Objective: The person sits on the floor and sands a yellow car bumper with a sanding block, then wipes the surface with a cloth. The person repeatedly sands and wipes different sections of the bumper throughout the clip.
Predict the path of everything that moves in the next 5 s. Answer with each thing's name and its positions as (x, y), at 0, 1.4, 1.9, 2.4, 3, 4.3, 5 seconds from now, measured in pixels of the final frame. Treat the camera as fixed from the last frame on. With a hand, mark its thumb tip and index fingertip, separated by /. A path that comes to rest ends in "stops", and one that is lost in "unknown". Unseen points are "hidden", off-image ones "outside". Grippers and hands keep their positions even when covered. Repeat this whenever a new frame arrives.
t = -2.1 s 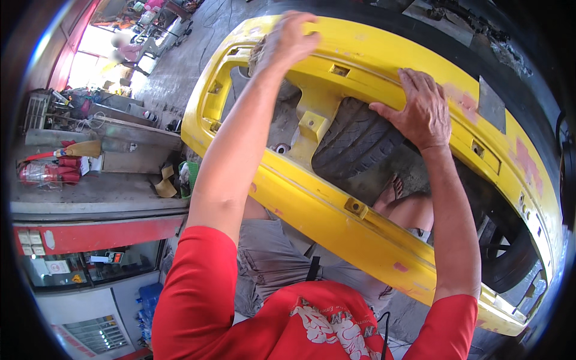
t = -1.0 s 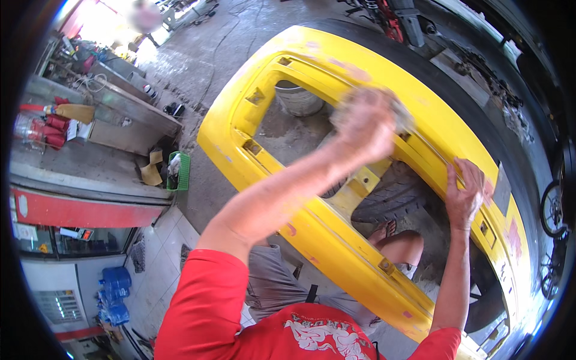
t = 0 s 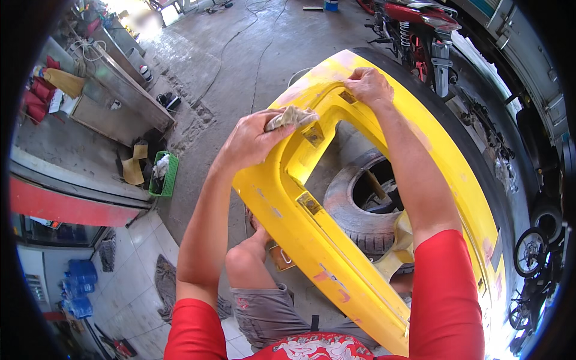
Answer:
yellow car bumper: (400, 189) (425, 199) (424, 199) (424, 198) (426, 198) (434, 225) (425, 211)
beige wiping cloth: (291, 119) (284, 129) (284, 131) (285, 133) (284, 133) (455, 206) (443, 165)
left hand: (294, 125)/(289, 116) (284, 138)/(282, 123) (284, 140)/(284, 122) (285, 142)/(284, 122) (283, 141)/(283, 122) (447, 207)/(457, 201) (436, 182)/(435, 153)
right hand: (349, 84)/(352, 83) (440, 170)/(441, 172) (443, 171)/(445, 173) (445, 174)/(448, 178) (452, 184)/(453, 189) (476, 270)/(484, 262) (475, 269)/(482, 263)

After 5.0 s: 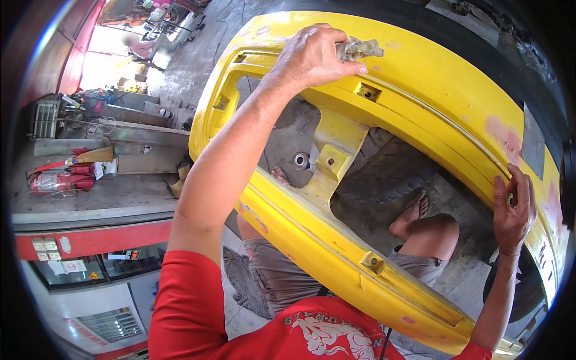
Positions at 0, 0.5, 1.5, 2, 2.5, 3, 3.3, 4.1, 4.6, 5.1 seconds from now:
yellow car bumper: (378, 112) (385, 117) (468, 115) (401, 116) (391, 117) (378, 116) stops
beige wiping cloth: (358, 49) (278, 58) (462, 165) (447, 143) (459, 165) (464, 169) stops
flat grey rectangular sanding plate: (534, 141) (534, 141) (534, 141) (535, 149) (327, 13) (334, 33) (335, 36) (338, 39) (341, 39) (360, 71)
left hand: (360, 71)/(341, 44) (282, 66)/(276, 53) (527, 102)/(493, 74) (534, 141)/(526, 94) (329, 17)/(329, 4) (335, 29)/(344, 24) (338, 33)/(348, 25) (346, 38)/(356, 30) (350, 39)/(360, 30) (371, 65)/(382, 49)
right hand: (501, 179)/(510, 166) (496, 183)/(505, 169) (472, 212)/(488, 176) (472, 205)/(486, 176) (470, 221)/(488, 169) (473, 218)/(492, 169) stops

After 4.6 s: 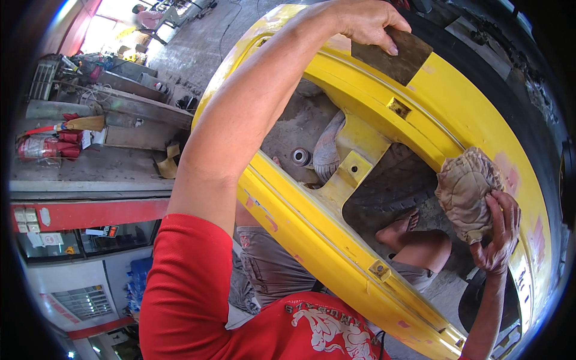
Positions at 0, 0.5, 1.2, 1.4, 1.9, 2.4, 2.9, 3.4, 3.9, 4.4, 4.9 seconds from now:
flat grey rectangular sanding plate: (392, 54) (398, 88) (371, 48) (365, 41) (375, 42) (377, 48) (382, 51) (388, 66) (373, 44) (381, 52) (384, 42)
left hand: (391, 53)/(402, 47) (404, 83)/(416, 69) (367, 46)/(380, 37) (366, 43)/(375, 34) (375, 43)/(377, 33) (378, 48)/(384, 36) (384, 53)/(396, 41) (391, 61)/(398, 46) (372, 43)/(372, 30) (380, 50)/(386, 38) (387, 45)/(383, 29)

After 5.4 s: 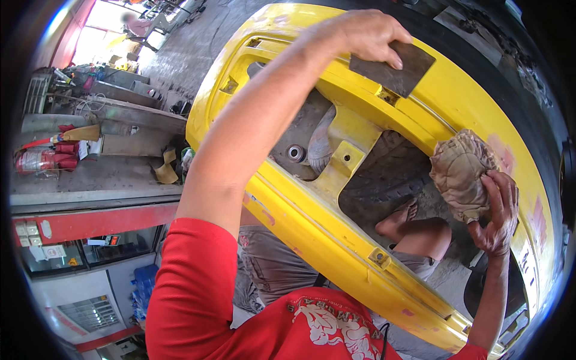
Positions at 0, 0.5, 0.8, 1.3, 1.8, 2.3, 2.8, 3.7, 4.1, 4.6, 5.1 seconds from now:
flat grey rectangular sanding plate: (393, 67) (395, 48) (405, 57) (410, 62) (410, 62) (413, 63) (421, 84) (391, 51) (398, 54) (397, 53) (403, 56)
left hand: (399, 63)/(406, 45) (397, 47)/(394, 31) (405, 55)/(405, 39) (410, 60)/(412, 45) (414, 61)/(415, 43) (414, 64)/(420, 52) (427, 87)/(440, 68) (391, 50)/(395, 36) (399, 53)/(403, 37) (399, 53)/(401, 36) (403, 58)/(410, 44)

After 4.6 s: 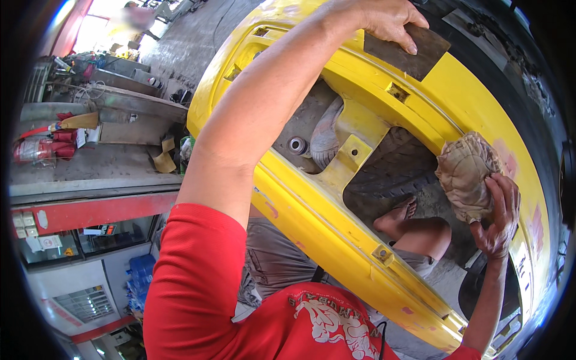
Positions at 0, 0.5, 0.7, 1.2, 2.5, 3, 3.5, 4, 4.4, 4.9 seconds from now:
flat grey rectangular sanding plate: (409, 50) (414, 54) (421, 74) (354, 23) (359, 28) (379, 40) (390, 43) (399, 58) (390, 47) (325, 15)
left hand: (411, 51)/(413, 34) (415, 56)/(422, 43) (425, 71)/(437, 56) (356, 24)/(355, 14) (358, 28)/(362, 14) (374, 36)/(375, 23) (393, 45)/(398, 25) (403, 56)/(409, 40) (396, 47)/(400, 30) (320, 12)/(329, 6)

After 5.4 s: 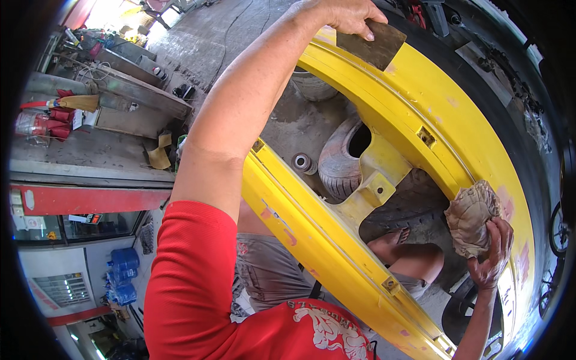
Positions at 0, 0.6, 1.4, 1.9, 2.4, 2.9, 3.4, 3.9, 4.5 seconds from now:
flat grey rectangular sanding plate: (372, 43) (373, 44) (394, 58) (401, 69) (373, 39) (369, 44) (416, 67) (363, 39) (419, 69)
left hand: (366, 40)/(373, 33) (370, 46)/(376, 33) (389, 58)/(394, 43) (403, 72)/(412, 57) (370, 43)/(372, 22) (368, 53)/(364, 29) (411, 79)/(413, 56) (371, 48)/(361, 26) (413, 79)/(400, 43)

